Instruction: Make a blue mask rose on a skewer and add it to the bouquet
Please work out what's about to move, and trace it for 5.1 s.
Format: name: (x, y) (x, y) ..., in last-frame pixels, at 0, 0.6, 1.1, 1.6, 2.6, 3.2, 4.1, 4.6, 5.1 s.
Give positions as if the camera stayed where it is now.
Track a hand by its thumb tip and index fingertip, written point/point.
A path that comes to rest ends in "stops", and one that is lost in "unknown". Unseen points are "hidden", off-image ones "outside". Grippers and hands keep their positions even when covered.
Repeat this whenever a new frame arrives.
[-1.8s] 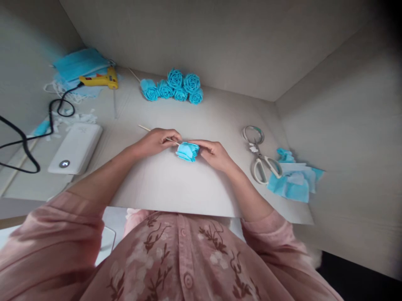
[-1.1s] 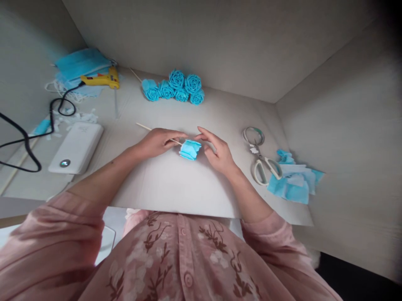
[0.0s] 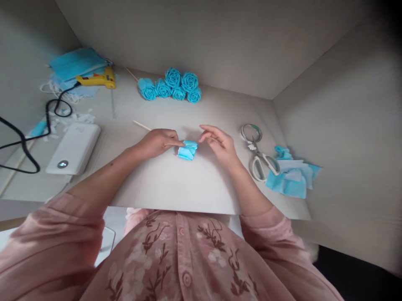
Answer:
blue mask rose on a wooden skewer: (187, 150) (188, 136) (185, 129) (187, 135) (188, 154) (188, 154) (188, 154) (188, 154) (196, 125)
left hand: (179, 142)/(185, 147) (176, 132)/(180, 134) (172, 127)/(177, 129) (174, 131)/(177, 134) (182, 139)/(184, 139) (195, 151)/(189, 154) (164, 119)/(158, 130) (166, 152)/(169, 144) (186, 127)/(183, 131)
right hand: (206, 139)/(198, 128) (213, 127)/(210, 123) (216, 126)/(216, 142) (217, 124)/(205, 131) (201, 138)/(209, 150) (190, 145)/(202, 154) (208, 130)/(210, 140) (204, 136)/(195, 128) (228, 121)/(220, 107)

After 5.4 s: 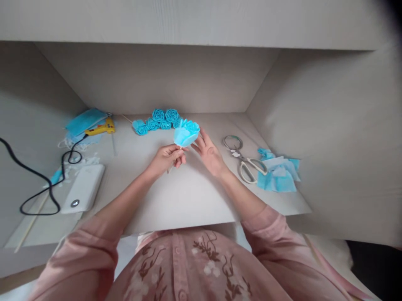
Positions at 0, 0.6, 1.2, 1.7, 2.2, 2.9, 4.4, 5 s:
blue mask rose on a wooden skewer: (186, 134) (200, 147) (192, 159) (190, 159) (189, 161) (206, 146) (166, 131) (154, 144)
left hand: (187, 151)/(187, 153) (193, 161)/(190, 166) (190, 170)/(187, 144) (186, 164)/(184, 154) (185, 164)/(185, 157) (182, 160)/(181, 147) (148, 140)/(146, 120) (161, 152)/(143, 117)
right hand: (209, 146)/(195, 126) (202, 157)/(193, 128) (179, 175)/(196, 131) (177, 175)/(194, 132) (177, 172)/(188, 135) (204, 146)/(208, 124) (186, 154)/(182, 156) (179, 163)/(176, 167)

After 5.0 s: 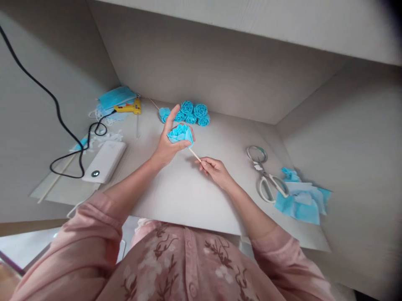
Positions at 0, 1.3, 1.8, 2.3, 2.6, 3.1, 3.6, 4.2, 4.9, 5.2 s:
blue mask rose on a wooden skewer: (182, 135) (183, 136) (190, 132) (183, 135) (189, 131) (196, 126) (188, 130) (208, 160) stops
left hand: (190, 146)/(178, 105) (191, 143)/(173, 106) (187, 149)/(172, 105) (192, 140)/(175, 108) (187, 146)/(172, 106) (196, 145)/(201, 139) (194, 142)/(194, 148) (200, 156)/(196, 162) (201, 160)/(207, 150) (200, 160)/(205, 150)
right hand: (200, 161)/(193, 163) (201, 159)/(197, 159) (204, 156)/(203, 157) (201, 160)/(200, 160) (204, 156)/(202, 157) (205, 157)/(200, 159) (222, 149)/(215, 140) (199, 177)/(209, 137) (197, 165)/(207, 139) (196, 174)/(209, 138)

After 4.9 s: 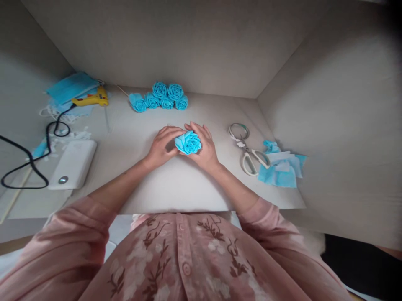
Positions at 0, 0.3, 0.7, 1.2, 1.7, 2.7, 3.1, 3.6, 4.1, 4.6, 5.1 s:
blue mask rose on a wooden skewer: (188, 143) (186, 144) (187, 142) (184, 139) (183, 140) (177, 118) (159, 128) (160, 125) (166, 117) (157, 125) (163, 117)
left hand: (182, 146)/(186, 134) (180, 146)/(184, 135) (178, 145)/(183, 132) (183, 145)/(180, 129) (184, 147)/(182, 129) (153, 138)/(155, 94) (163, 128)/(150, 94) (152, 127)/(146, 95) (157, 129)/(154, 97) (160, 124)/(152, 97) (148, 120)/(148, 97)
right hand: (178, 152)/(184, 123) (177, 161)/(186, 121) (179, 153)/(182, 130) (179, 167)/(183, 121) (183, 152)/(184, 127) (191, 138)/(186, 138) (182, 147)/(176, 146) (184, 144)/(184, 144) (182, 142)/(182, 145) (175, 149)/(175, 152) (178, 146)/(181, 148)

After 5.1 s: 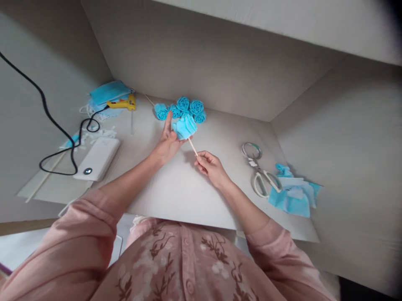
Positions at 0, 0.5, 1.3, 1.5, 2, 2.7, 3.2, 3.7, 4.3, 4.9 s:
blue mask rose on a wooden skewer: (186, 128) (177, 133) (183, 129) (180, 131) (189, 124) (180, 127) (176, 131) (175, 131) (178, 129) (184, 126)
left hand: (176, 130)/(175, 109) (179, 128)/(175, 107) (179, 130)/(183, 115) (184, 132)/(187, 119) (178, 131)/(183, 114) (180, 130)/(186, 124) (176, 125)/(177, 108) (170, 116)/(175, 109) (185, 133)/(185, 121) (184, 140)/(187, 115)

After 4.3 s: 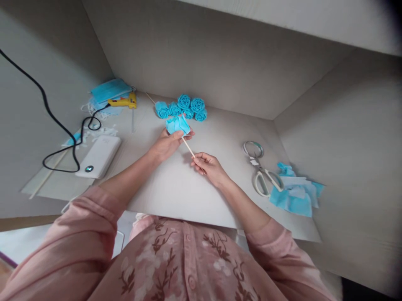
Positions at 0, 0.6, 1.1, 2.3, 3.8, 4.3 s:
blue mask rose on a wooden skewer: (178, 127) (185, 124) (178, 127) (179, 130) (186, 123) (180, 127)
left hand: (186, 131)/(186, 119) (184, 138)/(187, 113) (186, 132)/(185, 108) (185, 134)/(177, 101) (179, 132)/(187, 115) (179, 130)/(187, 116)
right hand: (193, 158)/(192, 159) (196, 154)/(194, 157) (193, 157)/(191, 159) (194, 157)/(194, 156) stops

